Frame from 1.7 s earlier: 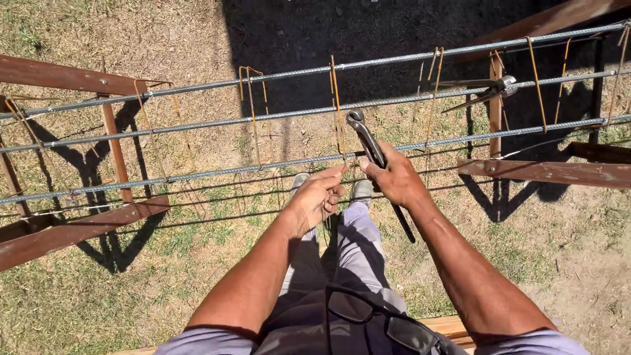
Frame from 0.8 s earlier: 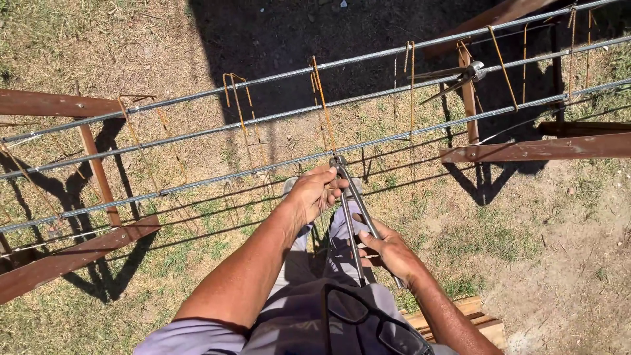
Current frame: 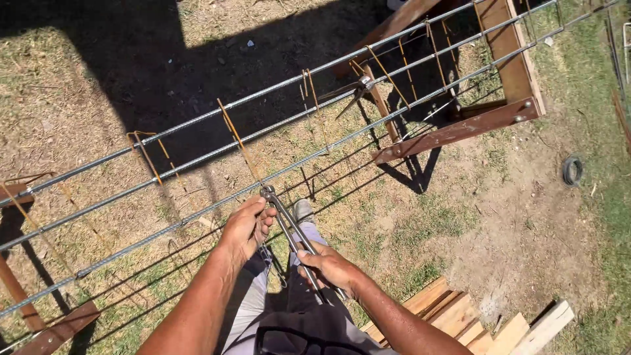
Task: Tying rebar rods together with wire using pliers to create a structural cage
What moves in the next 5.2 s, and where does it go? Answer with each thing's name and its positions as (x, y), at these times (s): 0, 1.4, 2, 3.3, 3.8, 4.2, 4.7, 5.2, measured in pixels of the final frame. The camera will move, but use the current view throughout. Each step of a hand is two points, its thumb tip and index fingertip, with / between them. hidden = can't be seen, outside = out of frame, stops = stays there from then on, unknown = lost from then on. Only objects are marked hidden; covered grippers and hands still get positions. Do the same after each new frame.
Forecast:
long steel end-cutting pliers: (297, 240) (300, 243) (296, 227) (295, 229) (299, 235) (324, 245) (411, 205) (374, 191)
thin dark tie wire: (266, 247) (287, 237) hidden hidden hidden (299, 243) (310, 195) (335, 204)
left hand: (264, 202)/(263, 196) (299, 199)/(299, 205) (321, 219)/(284, 227) (314, 226)/(303, 228) (311, 216)/(310, 218) (336, 235)/(338, 237) (314, 201)/(307, 217) (344, 198)/(320, 229)
right hand: (299, 255)/(293, 249) (310, 289)/(308, 282) (319, 273)/(310, 262) (309, 281)/(313, 278) (332, 274)/(333, 266) (334, 297)/(351, 266) (386, 267)/(393, 257) (348, 185)/(352, 187)

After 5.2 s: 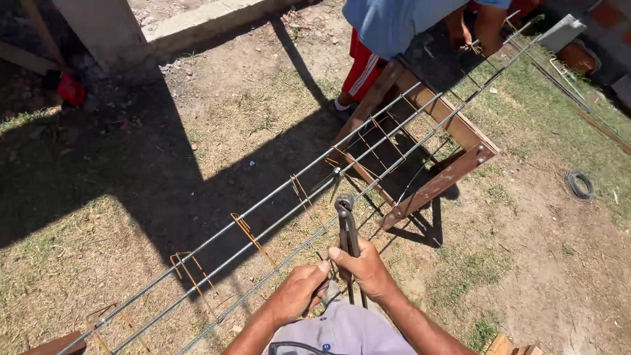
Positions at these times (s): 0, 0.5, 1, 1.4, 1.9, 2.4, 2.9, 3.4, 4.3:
long steel end-cutting pliers: (350, 251) (345, 251) (388, 258) (394, 256) (392, 257) (412, 253) (448, 262) (402, 246) (395, 211)
thin dark tie wire: (323, 268) (328, 274) (331, 279) (323, 286) (326, 276) (324, 276) (321, 276) (327, 278) (319, 276)
left hand: (328, 262)/(319, 291) (326, 263)/(326, 296) (325, 291)/(322, 296) (320, 291)/(318, 285) (302, 275)/(285, 304) (344, 298)/(339, 308) (334, 305)/(331, 325) (324, 291)/(329, 301) (322, 279)/(321, 271)
right hand: (330, 252)/(335, 254) (331, 252)/(337, 255) (372, 245)/(372, 241) (380, 242)/(381, 238) (372, 247)/(375, 245) (403, 236)/(398, 240) (429, 249)/(432, 250) (382, 237)/(384, 238) (377, 213)/(378, 213)

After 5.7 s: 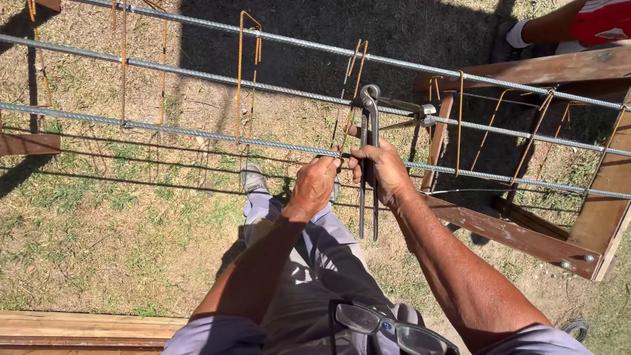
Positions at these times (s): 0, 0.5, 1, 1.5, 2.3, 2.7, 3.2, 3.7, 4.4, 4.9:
long steel end-cutting pliers: (369, 160) (372, 154) (356, 176) (357, 173) (366, 168) (362, 171) (361, 175) (361, 169) (350, 165) (349, 158)
thin dark tie wire: (334, 161) (335, 160) (332, 162) (333, 162) (339, 161) (341, 161) (340, 162) (337, 161) (327, 172) (332, 158)
left hand: (336, 161)/(338, 166) (335, 163)/(332, 164) (329, 168)/(326, 177) (335, 169)/(327, 176) (339, 162)/(328, 170) (340, 162)/(327, 169) (341, 162)/(327, 171) (334, 165)/(326, 173) (323, 183)/(316, 162) (345, 178)/(339, 178)
right hand: (353, 149)/(353, 143) (355, 136)/(352, 138) (350, 178)/(354, 173) (357, 177)/(360, 169) (352, 153)/(348, 151) (351, 148)/(345, 146) (358, 141)/(346, 140) (344, 152)/(343, 150) (333, 159)/(344, 162) (337, 159)/(342, 152)

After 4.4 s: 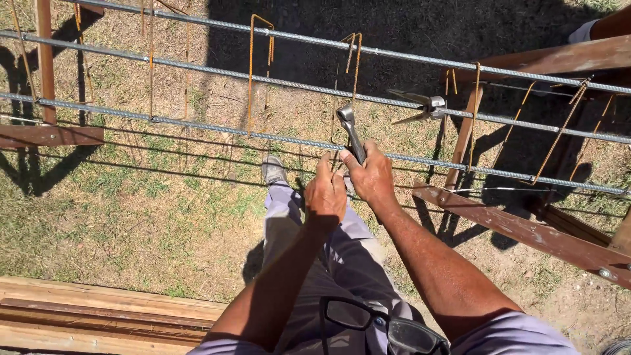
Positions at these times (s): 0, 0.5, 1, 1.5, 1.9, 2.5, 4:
long steel end-cutting pliers: (360, 158) (360, 151) (365, 155) (405, 207) (360, 253) (347, 241) (335, 227)
thin dark tie wire: (337, 165) (342, 150) (341, 170) (318, 201) (324, 187) (318, 192) hidden
left hand: (332, 175)/(326, 154) (355, 170)/(349, 171) (341, 170)/(349, 164) (338, 168)/(346, 161) (338, 179)/(348, 168) (342, 173)/(338, 163) (366, 188)/(353, 193)
right hand: (342, 151)/(355, 154) (347, 151)/(354, 144) (350, 152)/(360, 143) (388, 222)/(381, 227) (355, 267)/(371, 251) (342, 248)/(338, 229) (302, 264)/(309, 262)

